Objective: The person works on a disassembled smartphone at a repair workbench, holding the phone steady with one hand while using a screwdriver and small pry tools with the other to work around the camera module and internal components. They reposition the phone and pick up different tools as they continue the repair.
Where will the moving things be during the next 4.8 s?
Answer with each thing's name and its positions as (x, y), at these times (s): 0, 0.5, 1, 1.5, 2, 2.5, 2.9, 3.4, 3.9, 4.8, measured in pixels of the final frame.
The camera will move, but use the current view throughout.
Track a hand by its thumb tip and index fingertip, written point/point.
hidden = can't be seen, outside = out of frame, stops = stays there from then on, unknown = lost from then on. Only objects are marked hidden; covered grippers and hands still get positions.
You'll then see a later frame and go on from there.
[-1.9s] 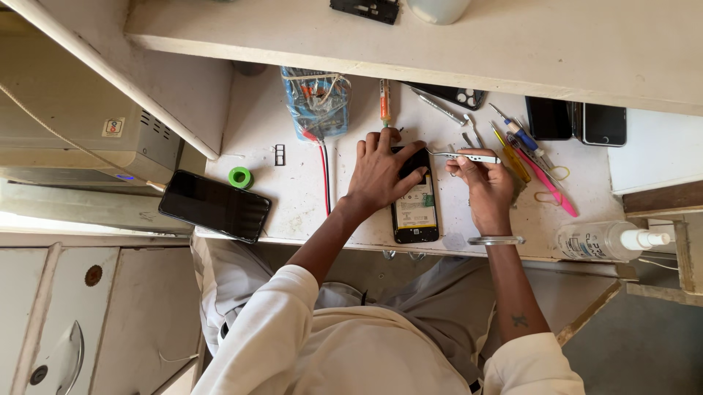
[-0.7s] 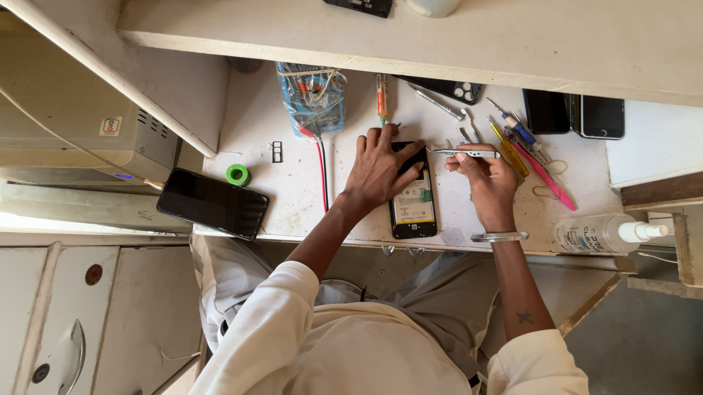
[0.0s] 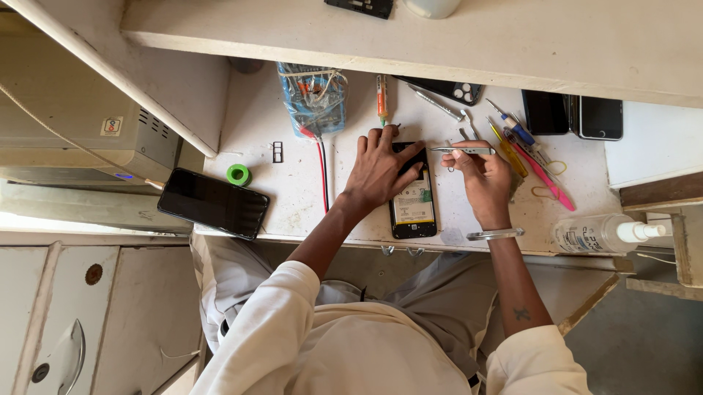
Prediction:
silver curved tweezers: (464, 150) (467, 157) (488, 139) (508, 114) (502, 100) (529, 102) (504, 109) (499, 124) (500, 126) (509, 128)
opened black smartphone with exposed battery: (412, 194) (414, 198) (439, 179) (439, 179) (439, 179) (439, 179) (439, 179) (439, 179) (451, 176) (430, 167)
left hand: (420, 166)/(419, 141) (427, 166)/(423, 141) (397, 141)/(396, 129) (407, 132)/(403, 118) (420, 112)/(413, 102) (417, 111)/(423, 94) (401, 117)/(416, 93) (410, 126)/(416, 109) (450, 147)/(446, 115) (435, 141)/(430, 114)
right hand: (456, 152)/(453, 148) (460, 157)/(458, 152) (485, 139)/(481, 137) (503, 113)/(497, 116) (499, 92)/(492, 93) (527, 102)/(522, 102) (496, 112)/(493, 107) (490, 123)/(488, 120) (490, 126)/(486, 123) (502, 128)/(501, 123)

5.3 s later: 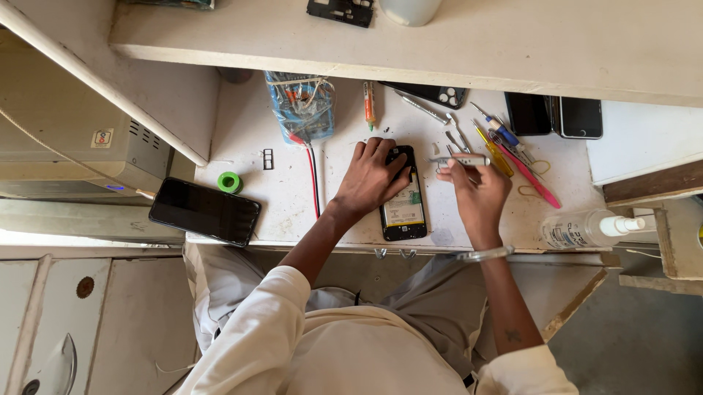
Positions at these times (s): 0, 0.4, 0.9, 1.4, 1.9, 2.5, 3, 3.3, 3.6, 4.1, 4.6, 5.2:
silver curved tweezers: (460, 160) (454, 143) (453, 141) (450, 135) (457, 150) (452, 169) (445, 171) (441, 173) (439, 174) (448, 174) (449, 172) (422, 146)
opened black smartphone with exposed battery: (402, 195) (403, 197) (407, 196) (408, 191) (413, 198) stops
left hand: (407, 173)/(400, 158) (407, 177)/(403, 163) (413, 177)/(407, 162) (412, 173)/(407, 158) (416, 180)/(411, 165) (415, 184)/(411, 169) (412, 182)/(410, 166) (410, 182)/(408, 166) (409, 183)/(406, 167) (410, 184)/(407, 169) (401, 172)/(396, 166) (405, 200)/(397, 187)
right hand: (453, 161)/(453, 156) (450, 143)/(446, 142) (450, 141)/(446, 139) (444, 135)/(441, 134) (451, 150)/(449, 147) (446, 169)/(446, 161) (439, 173)/(440, 166) (434, 174)/(436, 167) (436, 176)/(436, 168) (442, 175)/(443, 168) (444, 174)/(445, 169) (416, 149)/(416, 145)

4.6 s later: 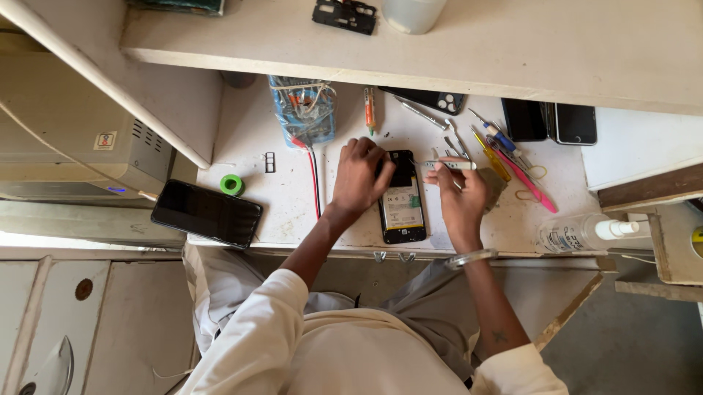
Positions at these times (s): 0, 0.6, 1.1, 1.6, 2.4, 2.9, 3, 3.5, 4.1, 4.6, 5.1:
silver curved tweezers: (445, 165) (413, 134) (412, 136) (411, 136) (447, 198) (426, 199) (424, 197) (415, 206) (414, 217) (415, 217) (417, 224)
opened black smartphone with exposed battery: (401, 197) (402, 197) (404, 200) (402, 201) (390, 208) (390, 208) (390, 208) (389, 215) (389, 225) stops
left hand: (390, 165)/(384, 158) (394, 196)/(385, 180) (396, 198)/(387, 183) (394, 199)/(385, 185) (325, 181)/(328, 160) (328, 184)/(327, 163) (337, 188)/(341, 175) (357, 225)/(369, 194) (361, 230)/(368, 202) (361, 231)/(369, 204) (358, 235)/(368, 208)
right hand: (439, 166)/(440, 161) (407, 137)/(406, 132) (406, 138)/(405, 135) (404, 136)/(402, 134) (447, 200)/(446, 193) (424, 200)/(423, 194) (423, 197)/(421, 192) (413, 206)/(411, 201) (412, 217)/(410, 211) (414, 218)/(413, 212) (411, 226)/(413, 219)

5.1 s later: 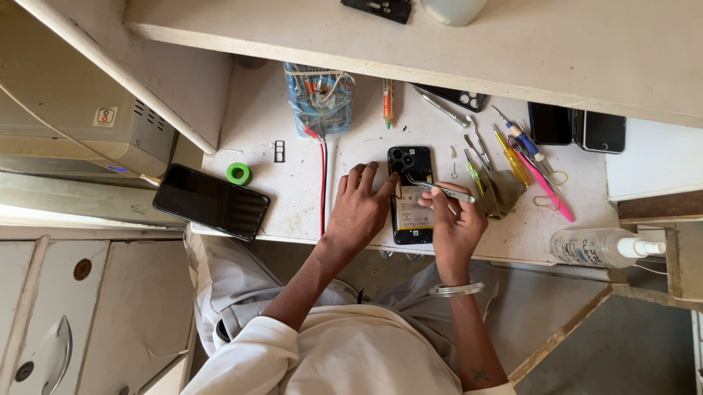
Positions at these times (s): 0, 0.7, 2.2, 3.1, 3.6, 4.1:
silver curved tweezers: (440, 190) (427, 191) (404, 187) (392, 190) stops
right hand: (435, 191)/(437, 184) (428, 189)/(430, 180) (420, 190)/(421, 181) stops

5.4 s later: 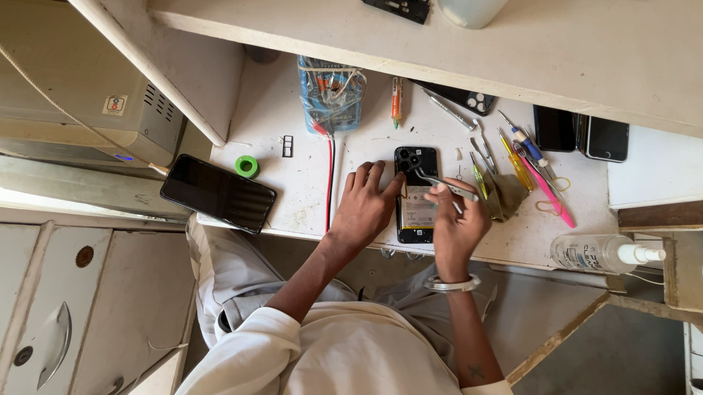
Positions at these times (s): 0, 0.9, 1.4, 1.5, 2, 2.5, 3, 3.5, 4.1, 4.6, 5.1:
silver curved tweezers: (447, 187) (471, 199) stops
green precision screwdriver: (479, 176) (479, 176) (479, 176) (479, 176) (479, 176) (479, 176) (479, 176) (479, 176) (544, 141) (603, 152) (474, 200)
small olive cleaning cloth: (504, 196) (504, 196) (504, 196) (504, 196) (504, 196) (504, 196) (504, 196) (507, 174) (508, 166) (529, 161) (520, 155)
left hand: (387, 198)/(398, 171) (384, 197)/(397, 171) (386, 198)/(398, 172) (385, 198)/(397, 172) (384, 199)/(394, 171) (348, 217)/(355, 202) (328, 226)/(321, 220) (383, 232)/(381, 217) (441, 207)/(418, 148) (434, 198)/(408, 148) (388, 171)/(385, 136)
right hand: (442, 186)/(445, 178) (479, 202)/(484, 190) (444, 204)/(447, 191) (443, 205)/(445, 193) (447, 215)/(449, 201) (417, 263)/(418, 253) (437, 244)/(439, 235) (475, 174)/(483, 166) (511, 150)/(520, 139) (568, 167)/(566, 162) (450, 206)/(448, 192)

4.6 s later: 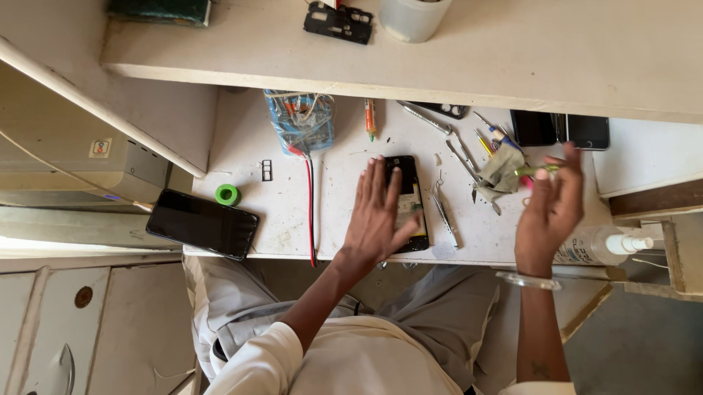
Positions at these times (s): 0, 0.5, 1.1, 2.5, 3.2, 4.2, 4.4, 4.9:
green precision screwdriver: (534, 170) (431, 218) (395, 184) (376, 172) (378, 168) (387, 164) (388, 165) (432, 140)
small olive cleaning cloth: (501, 172) (484, 170) stops
left hand: (419, 211)/(391, 165) (373, 188)/(368, 155) (375, 197)/(386, 181) (374, 198)/(386, 184) (375, 197)/(388, 182) (374, 195)/(386, 180) (373, 194)/(386, 178) (397, 190)/(398, 159)
right hand: (543, 174)/(541, 169) (432, 219)/(430, 206) (429, 175)/(429, 167) (402, 166)/(411, 165) (400, 165)/(411, 158) (400, 173)/(400, 168) (396, 168)/(416, 174) (444, 144)/(439, 138)

